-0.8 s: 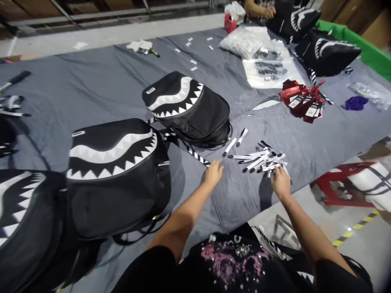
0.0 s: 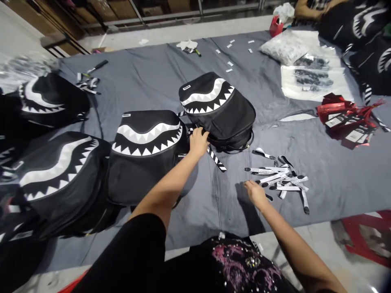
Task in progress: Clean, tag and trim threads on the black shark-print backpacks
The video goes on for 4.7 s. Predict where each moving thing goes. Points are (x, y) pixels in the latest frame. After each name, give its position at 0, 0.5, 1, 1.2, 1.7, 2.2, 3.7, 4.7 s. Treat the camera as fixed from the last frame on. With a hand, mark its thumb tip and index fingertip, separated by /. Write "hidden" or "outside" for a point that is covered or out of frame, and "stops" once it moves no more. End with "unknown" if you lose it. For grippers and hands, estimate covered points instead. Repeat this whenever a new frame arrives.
black shark-print backpack: (218, 110) (247, 141) (242, 179) (239, 193) (231, 190) (230, 190) (229, 192) (230, 193)
black-and-white zipper pull strap: hidden (282, 176) (288, 177) (291, 175) hidden hidden (252, 166) (252, 164)
left hand: (210, 144)/(211, 137) (272, 152)/(268, 145) (217, 197)/(208, 185) (235, 192)/(236, 186) (256, 172)/(251, 169) (246, 163)/(244, 165) (246, 164)/(244, 168) (244, 167)/(243, 173)
right hand: (247, 184)/(245, 185) (283, 173)/(281, 172) (288, 176)/(288, 169) (290, 175)/(289, 168) (251, 192)/(249, 190) (252, 192)/(248, 190) (249, 168)/(249, 169) (250, 166)/(248, 164)

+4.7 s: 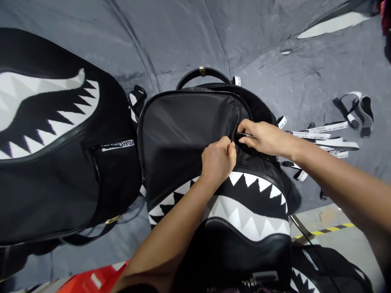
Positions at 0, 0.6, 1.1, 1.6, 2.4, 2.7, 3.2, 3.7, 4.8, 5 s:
black shark-print backpack: (215, 181) (212, 179) (209, 177) (211, 182) (210, 181) (212, 180) (210, 179) (206, 172) stops
black-and-white zipper pull strap: (246, 136) (242, 141) (252, 142) (269, 153) (249, 137) (245, 141) (243, 141) (238, 143) (241, 139) (241, 137)
left hand: (231, 144)/(229, 154) (231, 143)/(229, 153) (231, 144)/(230, 152) (244, 148)/(252, 139) (233, 147)/(230, 152) (231, 148)/(231, 156) (231, 148)/(231, 156) (231, 148)/(231, 154) stops
right hand: (241, 140)/(239, 137) (243, 142)/(239, 146) (242, 136)/(242, 149) (249, 140)/(244, 146) (252, 139)/(246, 139) (251, 140)/(242, 140) (246, 141)/(240, 142) (242, 143)/(238, 146) (239, 140)/(238, 139) (239, 139)/(238, 140)

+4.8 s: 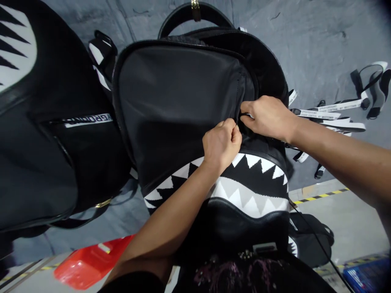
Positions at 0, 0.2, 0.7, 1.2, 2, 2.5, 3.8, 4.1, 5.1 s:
black shark-print backpack: (206, 151) (209, 151) (210, 152) (216, 164) (226, 169) (200, 66) hidden hidden hidden
black shark-print backpack: (49, 110) (49, 110) (49, 110) (49, 110) (49, 110) (49, 110) (224, 217) (195, 176) (161, 200)
black-and-white zipper pull strap: (246, 116) (246, 113) (250, 103) (255, 91) (276, 131) (276, 131) (276, 131) (276, 131) hidden
black-and-white zipper pull strap: hidden hidden hidden hidden hidden hidden hidden (300, 117) (281, 112)
right hand: (243, 116)/(242, 116) (243, 116)/(242, 117) (243, 97)/(241, 99) (254, 93)/(256, 97) (306, 168)/(306, 149) (272, 141)/(298, 93) unknown

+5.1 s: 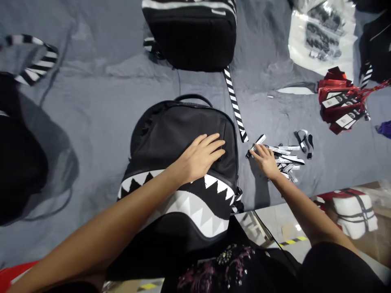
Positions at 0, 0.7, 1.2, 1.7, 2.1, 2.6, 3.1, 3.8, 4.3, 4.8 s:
black shark-print backpack: (180, 179) (180, 179) (180, 179) (180, 179) (180, 179) (180, 179) (180, 179) (183, 171) (179, 174) (178, 171)
black-and-white zipper pull strap: (257, 145) (254, 163) (232, 154) (223, 147) (216, 150) (216, 155) (215, 152) (219, 147) (214, 153) (214, 149)
left hand: (214, 156)/(225, 154) (217, 151)/(227, 152) (215, 154)/(219, 153) (161, 118)/(138, 97) (167, 125)/(142, 116) (169, 130)/(142, 117) (208, 151)/(218, 146) (209, 151)/(213, 150) stops
right hand: (258, 158)/(252, 151) (251, 156)/(248, 153) (225, 158)/(228, 153) (221, 153)/(223, 147) (216, 153)/(219, 149) (217, 158)/(219, 156) (217, 156)/(218, 154) (218, 151)/(219, 146) (219, 153)/(218, 157) (216, 156)/(214, 155)

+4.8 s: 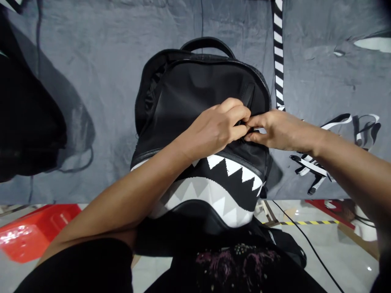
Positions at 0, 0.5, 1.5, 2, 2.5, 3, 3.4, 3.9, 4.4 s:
black shark-print backpack: (200, 153) (202, 151) (202, 163) (201, 178) (206, 168) (188, 204) (203, 182) stops
black-and-white zipper pull strap: (254, 129) (252, 132) (251, 93) (245, 60) (256, 112) (252, 112) (255, 132) (265, 124) (269, 96)
left hand: (244, 130)/(244, 132) (245, 130)/(242, 133) (224, 130)/(216, 93) (239, 178)/(250, 148) (159, 176)/(142, 161) (224, 75)/(217, 38) (245, 54)/(236, 64) (247, 83)/(243, 50) (238, 71)/(242, 53)
right hand: (248, 138)/(244, 136) (245, 136)/(248, 134) (252, 87)/(255, 91) (258, 51)/(261, 58) (278, 134)/(257, 127) (269, 132)/(256, 121) (274, 150)/(262, 141) (283, 138)/(276, 131) (288, 100)/(287, 105)

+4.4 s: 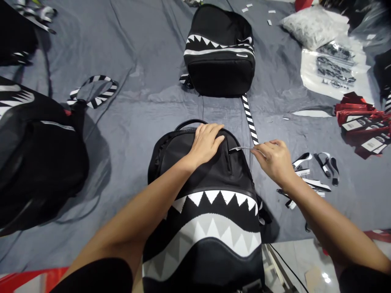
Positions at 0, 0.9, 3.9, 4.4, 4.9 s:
black shark-print backpack: (203, 208) (199, 203) (151, 72) stops
black shark-print backpack: (37, 153) (37, 153) hidden (189, 215) (201, 190)
black-and-white zipper pull strap: hidden hidden (301, 200) (281, 194) (266, 168)
right hand: (253, 150)/(255, 152) (254, 140)/(250, 137) (303, 181)/(285, 182) (275, 176)/(263, 178) (257, 158)/(251, 160)

